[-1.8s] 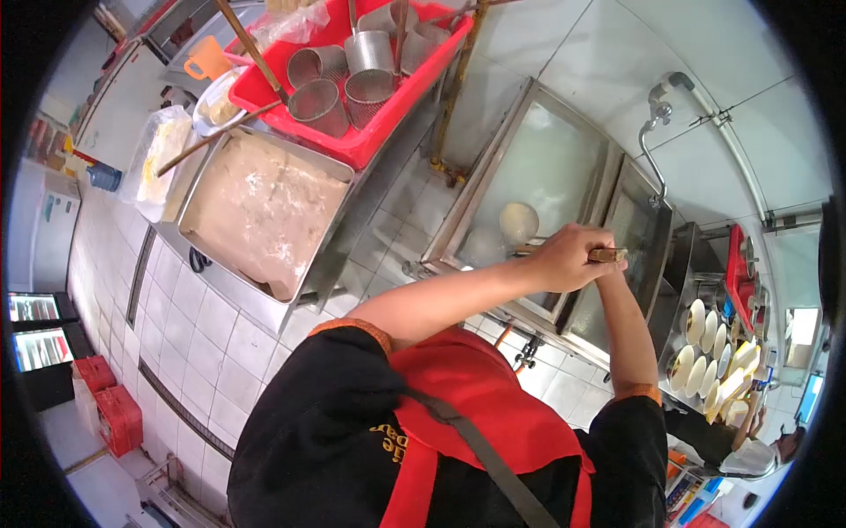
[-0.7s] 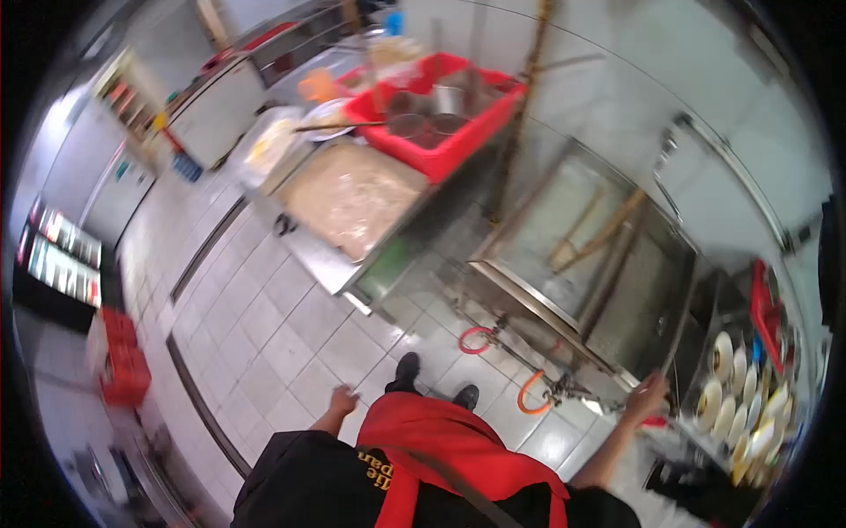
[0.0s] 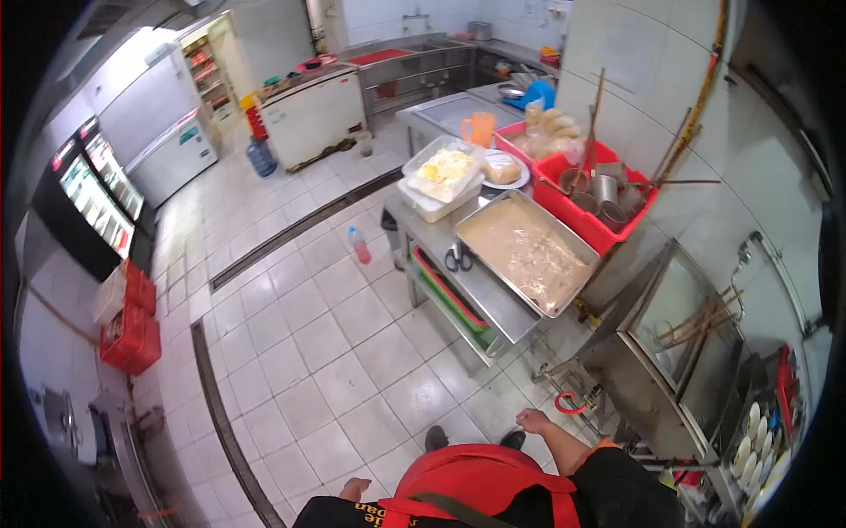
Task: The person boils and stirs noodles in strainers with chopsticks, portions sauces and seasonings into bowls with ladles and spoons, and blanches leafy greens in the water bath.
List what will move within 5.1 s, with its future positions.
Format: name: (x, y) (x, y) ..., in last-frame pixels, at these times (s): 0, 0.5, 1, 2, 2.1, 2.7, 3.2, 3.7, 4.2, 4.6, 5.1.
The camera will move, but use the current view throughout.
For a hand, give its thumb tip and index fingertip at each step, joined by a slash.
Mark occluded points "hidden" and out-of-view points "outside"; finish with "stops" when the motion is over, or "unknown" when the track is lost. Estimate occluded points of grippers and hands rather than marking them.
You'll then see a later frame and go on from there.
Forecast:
long metal chopsticks: hidden hidden hidden hidden hidden hidden hidden hidden hidden (753, 390) (692, 366)
left hand: (374, 469)/(366, 468) (474, 268)/(451, 253) unknown
right hand: (516, 420)/(517, 418) (543, 515)/(542, 515) unknown

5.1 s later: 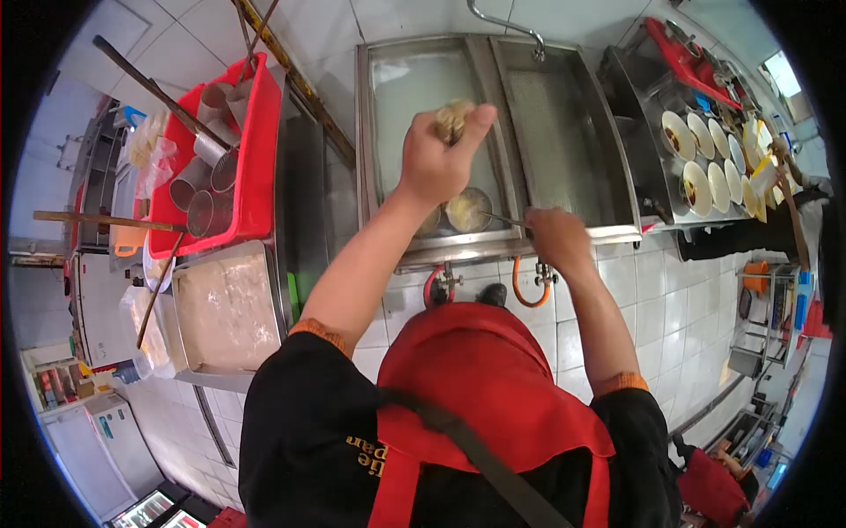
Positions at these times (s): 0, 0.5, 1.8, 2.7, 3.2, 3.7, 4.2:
noodle strainer with thick light wooden handle: (452, 165) (424, 171) (436, 147) stops
pair of noodle strainers with dark wooden handles: (452, 201) (425, 201) (434, 194) stops
long metal chopsticks: (504, 219) (511, 236) hidden (625, 173) (663, 189) (654, 197) (654, 197)
left hand: (484, 106)/(459, 144) (423, 90)/(417, 132) (456, 188)/(414, 101) (369, 311)/(378, 273) (389, 348)/(389, 338) (461, 345)/(457, 336) (489, 303)/(485, 300)
right hand: (544, 226)/(540, 223) (547, 262)/(543, 258) (506, 203)/(508, 204) (680, 211)/(678, 209) (686, 194)/(686, 191) (667, 279)/(672, 270) (671, 299)/(678, 295)

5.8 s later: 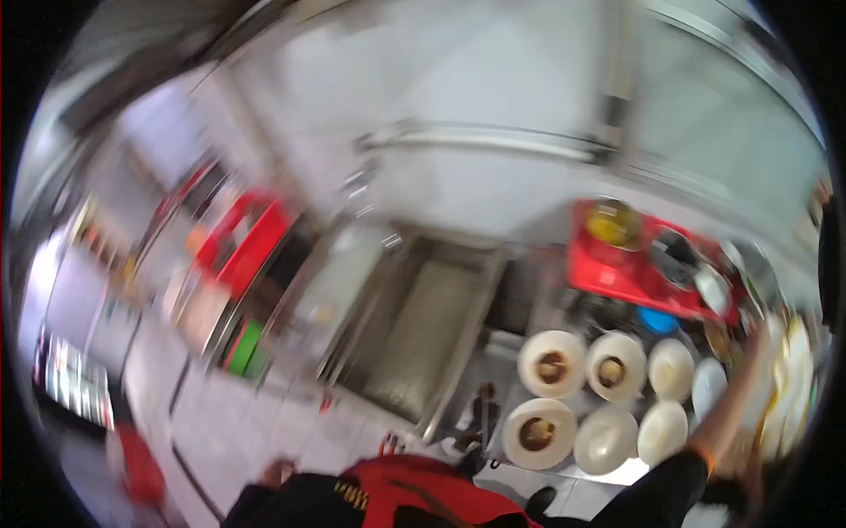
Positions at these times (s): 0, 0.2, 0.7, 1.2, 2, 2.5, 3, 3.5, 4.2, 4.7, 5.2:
metal cup strainer with long wooden handle: (199, 262) (199, 262) (199, 262) (199, 262) (111, 295) (142, 365) (150, 353) (154, 349) (178, 352) (183, 356) (186, 354)
pink basket of leafy greens: hidden hidden (216, 357) (216, 357) (216, 357) (216, 357) (202, 369) (183, 362) stops
left hand: (302, 448)/(306, 455) (275, 448)/(264, 449) (130, 457)/(123, 448) (113, 379)/(112, 372) (98, 298)/(96, 290) (132, 342)/(133, 349) (138, 332)/(139, 339) (138, 329)/(140, 336) (155, 336)/(158, 342) (161, 339)/(162, 346) (161, 340)/(164, 346)
right hand: (765, 319)/(768, 315) (775, 308)/(783, 300) (166, 308)/(163, 289) (173, 252)/(179, 248) (98, 296)/(100, 291) (217, 365)/(220, 363) (202, 391)/(205, 388) (200, 363)/(197, 348) (200, 374)/(197, 358) (173, 357)/(169, 349) (180, 365)/(179, 356)

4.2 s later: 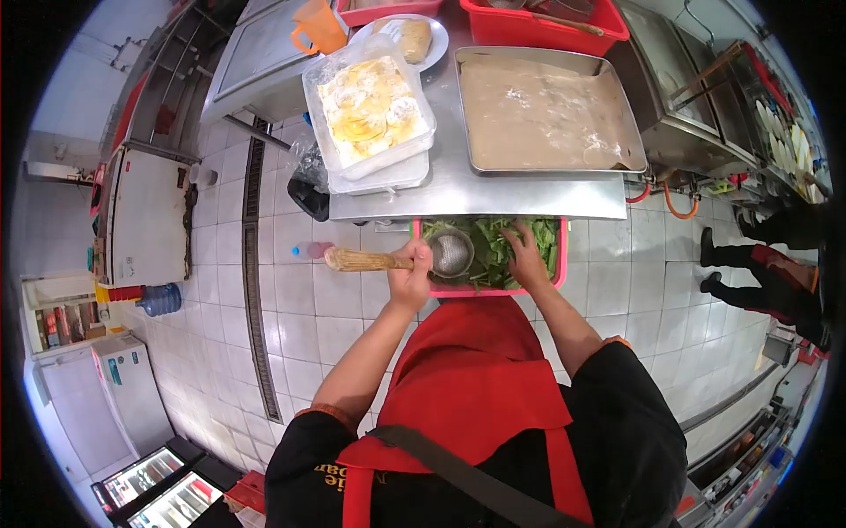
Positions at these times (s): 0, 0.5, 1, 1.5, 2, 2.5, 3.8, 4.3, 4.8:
metal cup strainer with long wooden handle: (426, 259) (435, 259) (447, 247) (440, 260) (431, 262) (428, 268) (443, 258) (444, 252) (432, 247)
handful of leafy greens: hidden (492, 247) (473, 269) (466, 275) (465, 271) (463, 266) (476, 263) hidden hidden
left hand: (424, 245)/(423, 262) (439, 240)/(436, 260) (463, 235)/(461, 251) (455, 244)/(453, 259) (457, 245)/(452, 262) (433, 243)/(435, 262) (459, 236)/(459, 258) (474, 247)/(468, 260) (452, 249)/(449, 266)
right hand: (514, 256)/(503, 226) (507, 250)/(521, 229) (484, 269)/(479, 249) (484, 271)/(483, 266) (460, 276)/(460, 263) (501, 242)/(505, 216) (478, 271)/(486, 242) (470, 271)/(467, 261) (465, 262)/(462, 260)

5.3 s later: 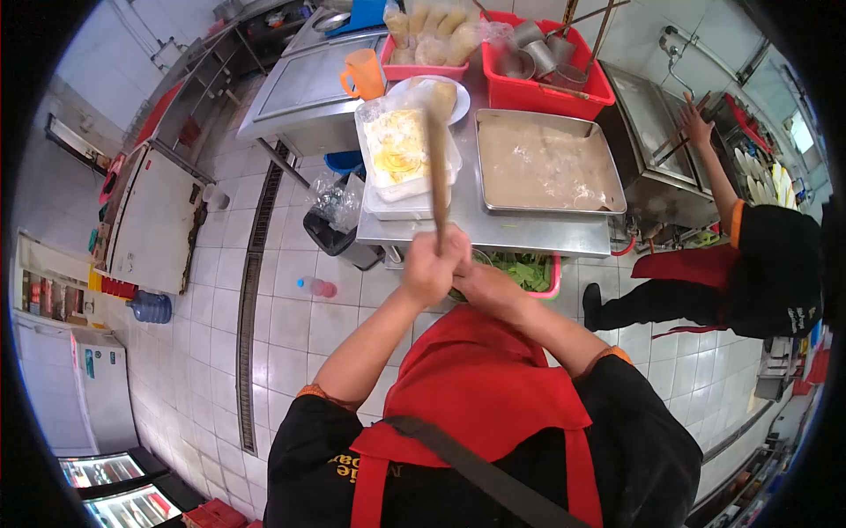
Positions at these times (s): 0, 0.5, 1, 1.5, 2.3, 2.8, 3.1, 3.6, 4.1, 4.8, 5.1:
noodle strainer with thick light wooden handle: hidden hidden (666, 142) (666, 142) (666, 142) (666, 142) (666, 142) (666, 142) (672, 138) (680, 127) (680, 127)
metal cup strainer with long wooden handle: (443, 251) (460, 226) (630, 146) (612, 132) (698, 69) (692, 69) (677, 76) (659, 85) (663, 95) stops
perforated strainer with thin brown handle: hidden hidden (657, 65) (580, 42) (727, 61) (723, 66) (703, 72) (672, 91) (673, 100) stops
handful of leafy greens: hidden (492, 257) (660, 168) (653, 136) (694, 84) (692, 83) hidden hidden hidden hidden hidden
left hand: (463, 232)/(461, 258) (460, 152)/(474, 196) (642, 78)/(640, 110) (592, 36)/(604, 68) (698, 19)/(695, 34) (692, 30)/(691, 42) (679, 41)/(676, 51) (662, 68)/(652, 59) (697, 116)/(691, 123) (715, 61)/(708, 54) (681, 59)/(674, 53)
right hand: (460, 285)/(460, 281) (477, 298)/(466, 257) (615, 170)/(603, 167) (555, 37)/(551, 44) unknown

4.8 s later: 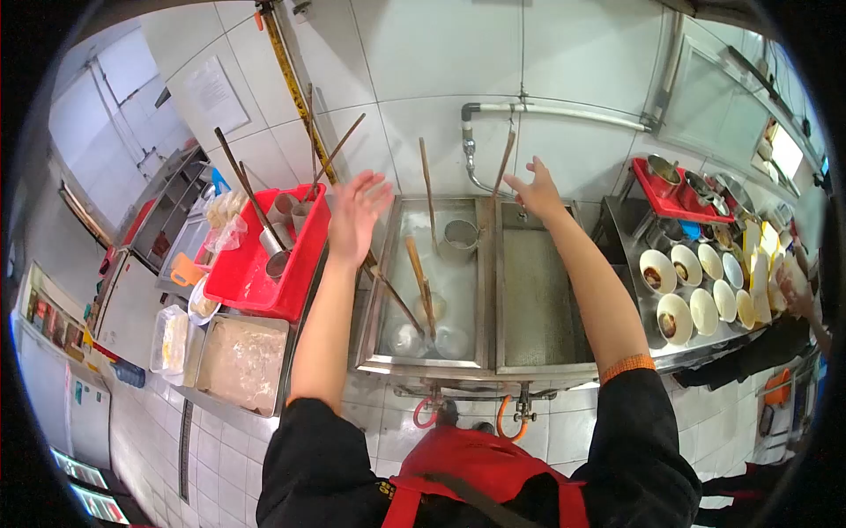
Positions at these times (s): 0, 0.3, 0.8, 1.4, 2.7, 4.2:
noodle strainer with thick light wooden handle: (424, 293) (424, 293) (424, 293) (424, 293) (431, 329) (440, 312)
pair of noodle strainers with dark wooden handles: (420, 327) (420, 327) (420, 327) (420, 327) (431, 352) (435, 344)
metal cup strainer with long wooden handle: (436, 238) (434, 227) (423, 221) (429, 222) hidden hidden
perforated strainer with thin brown handle: (473, 231) (468, 225) (451, 207) (464, 223) (451, 249) (451, 249)
left hand: (349, 188)/(375, 166) (443, 168)/(439, 160) (423, 167)/(423, 168) (414, 189)/(407, 161) (465, 443)/(444, 438) (426, 349)/(418, 349)
right hand: (507, 172)/(529, 157) (475, 144)/(480, 150) (459, 130)/(463, 138) (483, 158)/(489, 150) (436, 386)/(428, 393) (439, 328)/(435, 323)

